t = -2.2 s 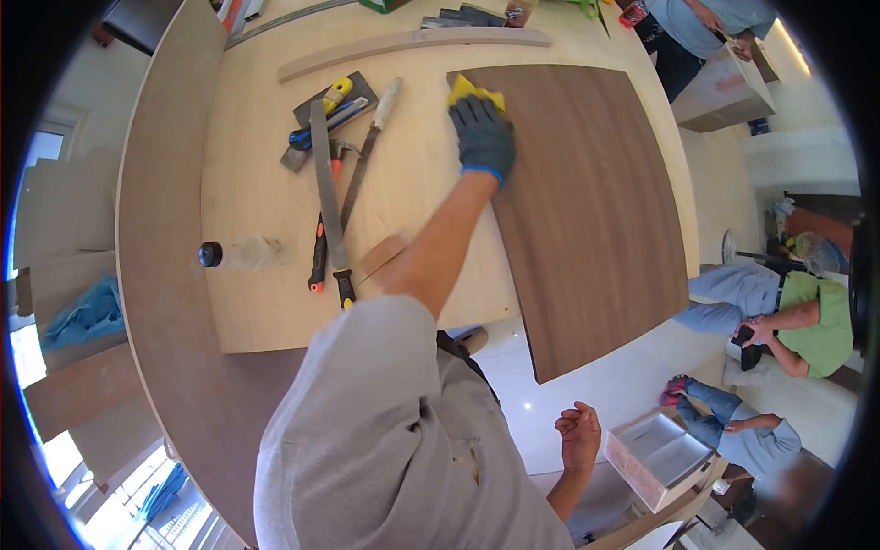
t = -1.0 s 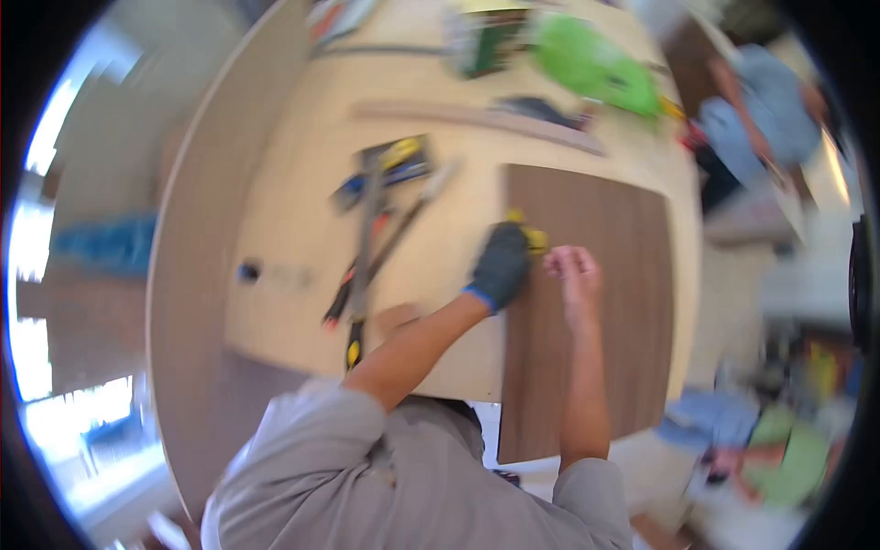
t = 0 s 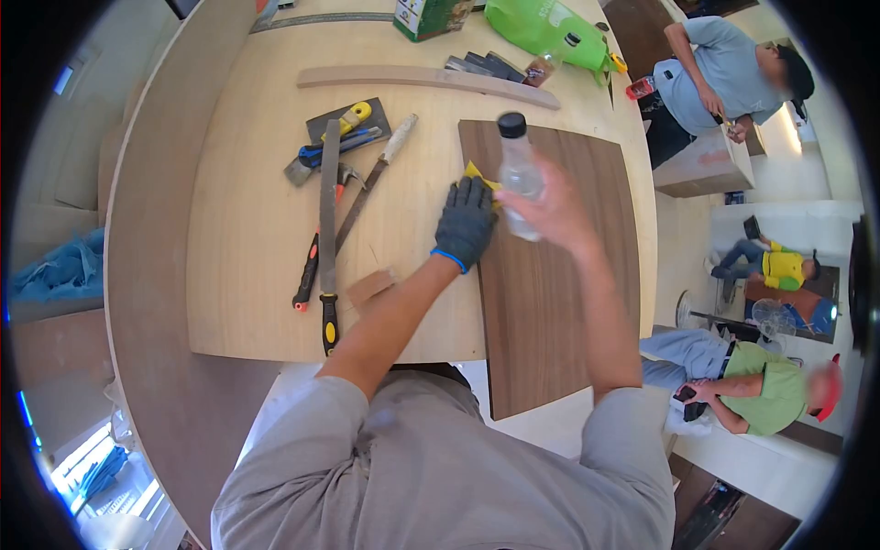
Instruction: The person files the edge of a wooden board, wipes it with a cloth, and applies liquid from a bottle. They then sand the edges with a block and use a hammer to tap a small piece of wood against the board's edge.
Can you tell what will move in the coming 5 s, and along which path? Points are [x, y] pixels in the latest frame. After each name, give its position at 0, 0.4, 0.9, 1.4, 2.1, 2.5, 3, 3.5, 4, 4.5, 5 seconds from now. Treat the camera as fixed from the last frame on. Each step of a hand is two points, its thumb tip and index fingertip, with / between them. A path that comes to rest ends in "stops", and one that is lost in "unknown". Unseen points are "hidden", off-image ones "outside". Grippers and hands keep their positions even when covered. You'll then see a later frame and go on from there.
yellow cloth: [480, 181] [493, 255] [492, 227] [487, 194] [480, 155] [488, 177] [475, 195] [475, 159] [479, 181] [479, 193] [481, 218]
clear plastic bottle with black cap: [520, 176] [540, 192] [538, 189] [533, 183] [582, 212] [414, 188] [415, 189] [426, 183] [420, 197] stops
left hand: [490, 215]/[484, 191] [493, 290]/[493, 260] [498, 263]/[492, 230] [495, 225]/[487, 198] [491, 181]/[480, 160] [498, 222]/[488, 200] [492, 245]/[491, 216] [454, 204]/[418, 160] [445, 207]/[425, 178] stops
right hand: [500, 194]/[515, 154] [540, 198]/[533, 172] [533, 183]/[530, 175] [546, 199]/[547, 170] [567, 225]/[587, 199] [425, 213]/[438, 166] [491, 201]/[490, 194] [466, 185]/[472, 165] [470, 200]/[474, 181] [473, 213]/[475, 195] [475, 239]/[477, 218]

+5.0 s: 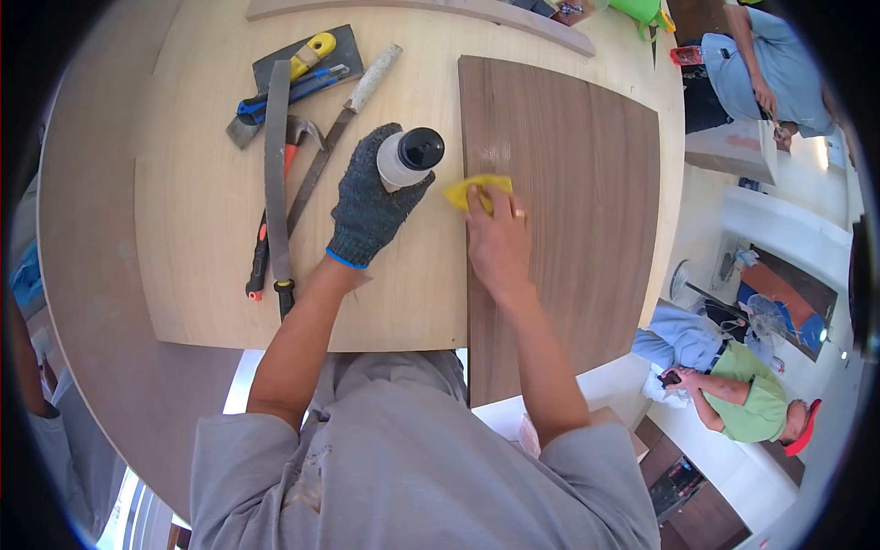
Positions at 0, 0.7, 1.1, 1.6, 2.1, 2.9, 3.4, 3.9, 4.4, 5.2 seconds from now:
yellow cloth: [477, 190] [464, 124] [464, 143] [463, 168] [486, 196] [466, 245] [469, 321] [467, 311] [476, 322] [475, 367]
clear plastic bottle with black cap: [407, 158] [408, 158] [429, 144] [435, 137] [433, 167] [402, 277] [370, 337] [377, 373] [373, 373] [402, 367]
left hand: [426, 179]/[398, 133] [427, 175]/[398, 133] [427, 179]/[395, 131] [426, 166]/[400, 128] [433, 209]/[415, 159] [416, 336]/[400, 289] [396, 382]/[375, 357] [403, 414]/[380, 394] [395, 411]/[375, 389] [412, 405]/[403, 382]
right hand: [467, 216]/[472, 189] [464, 145]/[472, 122] [460, 158]/[467, 142] [467, 177]/[475, 144] [474, 220]/[491, 191] [459, 266]/[472, 238] [468, 338]/[474, 313] [469, 332]/[473, 306] [473, 339]/[480, 315] [467, 389]/[475, 371]

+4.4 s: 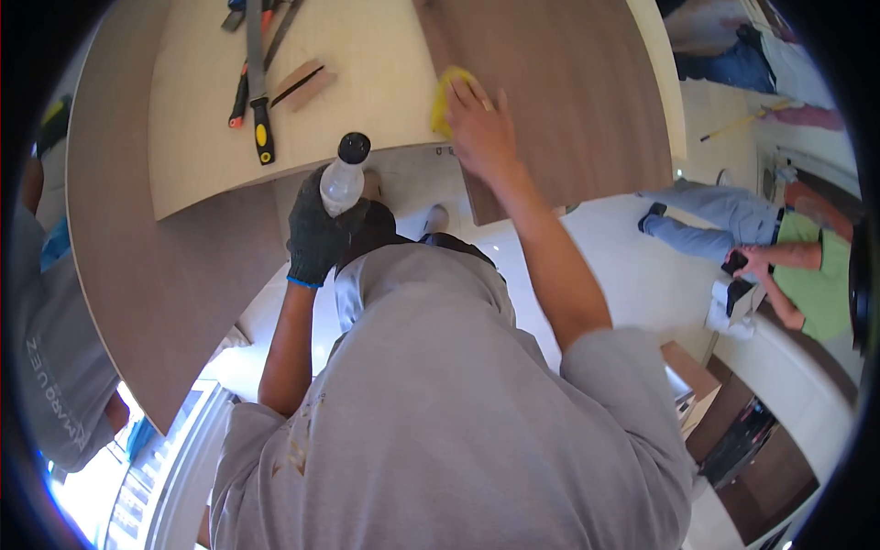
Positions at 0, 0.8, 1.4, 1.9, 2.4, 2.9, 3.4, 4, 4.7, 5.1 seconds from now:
yellow cloth: [448, 96] [466, 155] [448, 87] [503, 204] [516, 204] [494, 212] [492, 201] [465, 144] [471, 174] [444, 101]
clear plastic bottle with black cap: [344, 175] [387, 182] [376, 177] [378, 211] [417, 216] [424, 199] [428, 198] [339, 99] [325, 84] [324, 83]
left hand: [363, 201]/[335, 170] [395, 214]/[377, 178] [395, 208]/[369, 170] [380, 235]/[363, 196] [404, 241]/[391, 201] [386, 218]/[396, 181] [387, 209]/[407, 170] [382, 133]/[346, 102] [357, 104]/[317, 80] [355, 196]/[320, 167]
right hand: [452, 119]/[451, 89] [465, 193]/[466, 161] [446, 113]/[449, 85] [501, 230]/[506, 202] [519, 227]/[523, 202] [495, 235]/[499, 207] [489, 225]/[495, 195] [463, 178]/[464, 147] [468, 206]/[469, 173] [442, 127]/[442, 97]

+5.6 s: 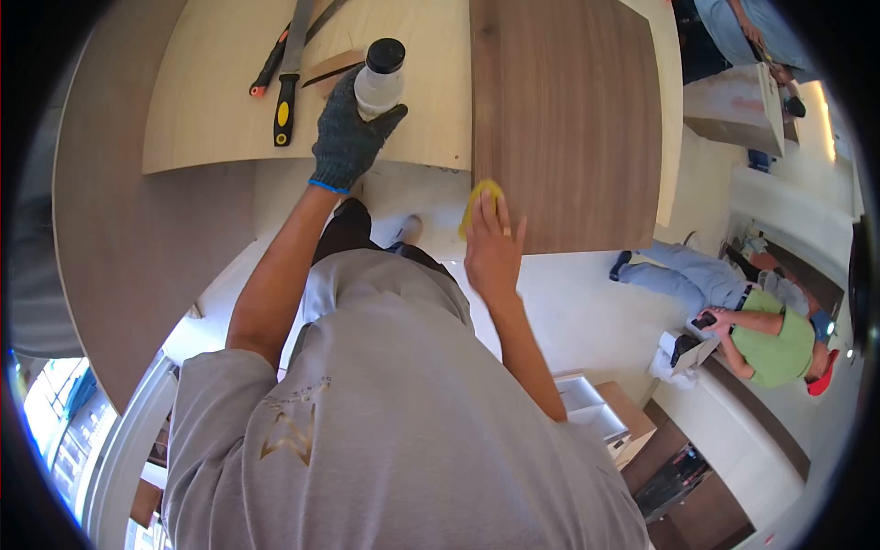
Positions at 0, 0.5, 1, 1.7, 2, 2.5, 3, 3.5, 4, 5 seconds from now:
yellow cloth: [478, 202] [473, 195] [468, 146] [477, 78] [455, 38] [460, 241] [464, 198] [491, 166] [488, 171] [479, 183]
clear plastic bottle with black cap: [380, 80] [187, 56] [204, 33] stops
left hand: [401, 107]/[366, 67] [228, 61]/[203, 60] [220, 85]/[186, 86] [261, 136]/[232, 108] [384, 66]/[381, 35] [511, 69]/[513, 36] [514, 71]/[516, 38] outside outside [585, 104]/[598, 82]
right hand: [469, 228]/[478, 197] [462, 211]/[472, 185] [459, 156]/[465, 131] [459, 81]/[468, 61] [462, 37]/[470, 16] [454, 253]/[465, 225] [462, 222]/[471, 195] [478, 163]/[493, 139] outside [487, 200]/[522, 186]

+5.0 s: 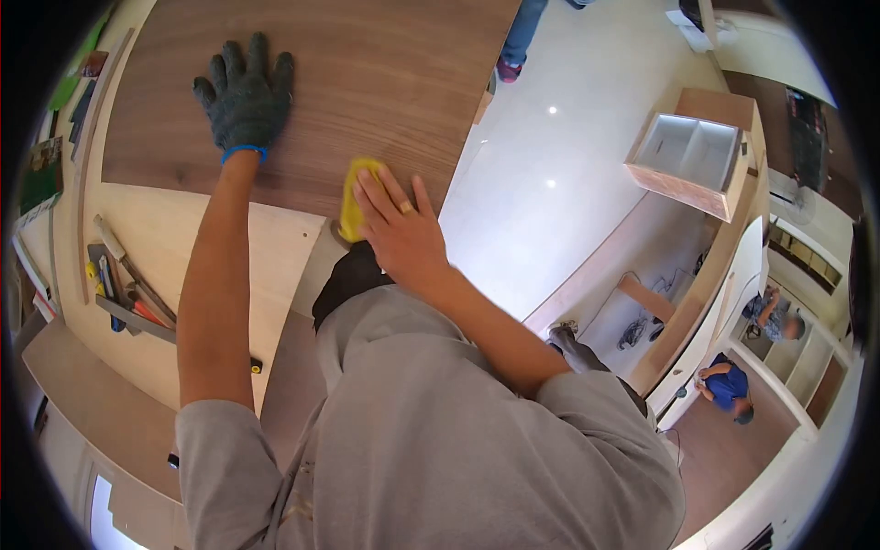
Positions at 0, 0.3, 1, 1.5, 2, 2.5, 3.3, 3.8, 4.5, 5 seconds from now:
yellow cloth: [357, 195] [331, 143] [449, 120] [482, 33] [430, 195] [275, 60] [314, 59] stops
small wooden block with black blade: [207, 314] [207, 314] [207, 314] [207, 314] [207, 314] [207, 314] [398, 114] [466, 232] [437, 248] [439, 281]
left hand: [282, 58]/[256, 34] [269, 64]/[255, 39] [270, 67]/[257, 38] [267, 65]/[253, 37] [272, 63]/[264, 41] [257, 62]/[237, 50] [265, 71]/[242, 52] [287, 82]/[263, 59] [311, 97]/[286, 70] [398, 293]/[405, 274]
right hand: [363, 230]/[358, 186] [331, 189]/[339, 137] [429, 153]/[467, 110] [463, 40]/[499, 19] [407, 231]/[439, 175] [197, 85]/[198, 64] [366, 172]/[399, 67] [439, 248]/[487, 221] [433, 269]/[459, 236] [431, 310]/[460, 259]

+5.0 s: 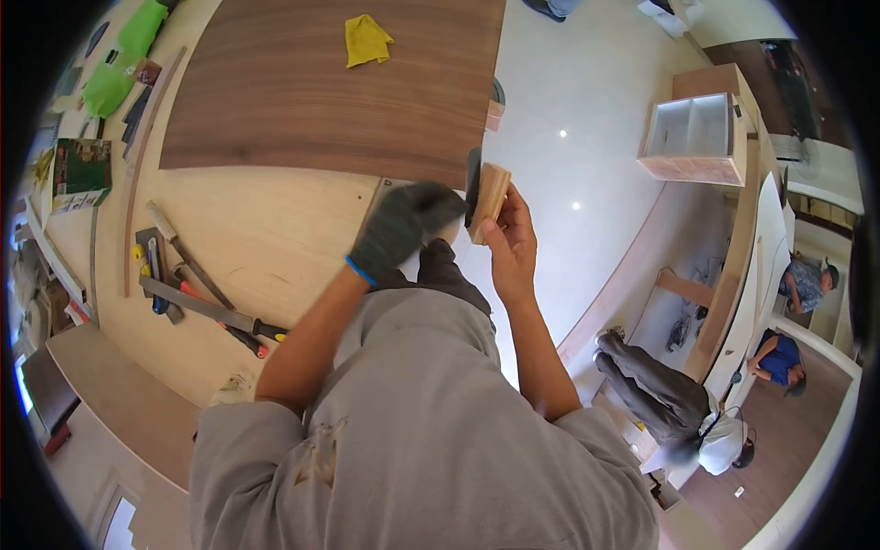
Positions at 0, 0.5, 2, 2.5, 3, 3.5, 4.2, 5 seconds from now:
small wooden block with black blade: [487, 201] [467, 226] [481, 189] [480, 198] [478, 206] [482, 189] [483, 182] [489, 159]
left hand: [452, 214]/[456, 202] [446, 204]/[449, 210] [430, 94]/[415, 64] stops
right hand: [484, 218]/[502, 180] [469, 255]/[480, 212] [482, 198]/[486, 187] [482, 207]/[485, 194] [479, 212]/[486, 200] [483, 195]/[488, 182] [486, 187]/[491, 177] [492, 163]/[496, 155]

